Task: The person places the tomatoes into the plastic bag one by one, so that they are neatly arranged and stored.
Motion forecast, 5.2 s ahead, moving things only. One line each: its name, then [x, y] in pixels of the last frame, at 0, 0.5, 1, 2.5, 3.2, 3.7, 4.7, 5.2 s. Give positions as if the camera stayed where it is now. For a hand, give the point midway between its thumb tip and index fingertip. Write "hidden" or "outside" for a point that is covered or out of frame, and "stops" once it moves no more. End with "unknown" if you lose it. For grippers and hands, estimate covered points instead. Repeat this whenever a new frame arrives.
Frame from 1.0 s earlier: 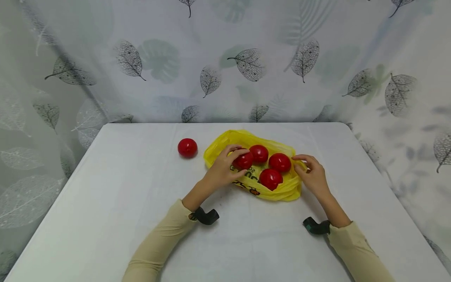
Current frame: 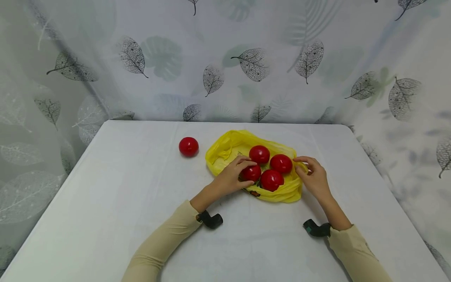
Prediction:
red tomato: [188, 146] [188, 146] [188, 146] [189, 147] [188, 147] [189, 143] [216, 145] [228, 151]
left hand: [257, 174] [256, 173] [246, 164] [196, 146] [195, 146] [195, 142] [222, 146] [234, 152]

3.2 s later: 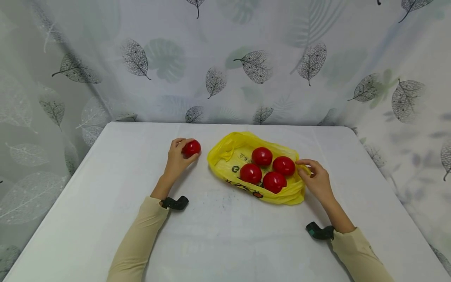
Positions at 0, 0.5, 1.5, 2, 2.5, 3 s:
red tomato: [191, 149] [192, 144] [219, 146] [230, 152] [233, 155] [232, 156]
left hand: [197, 148] [198, 144] [225, 148] [237, 153] [239, 155] [239, 157]

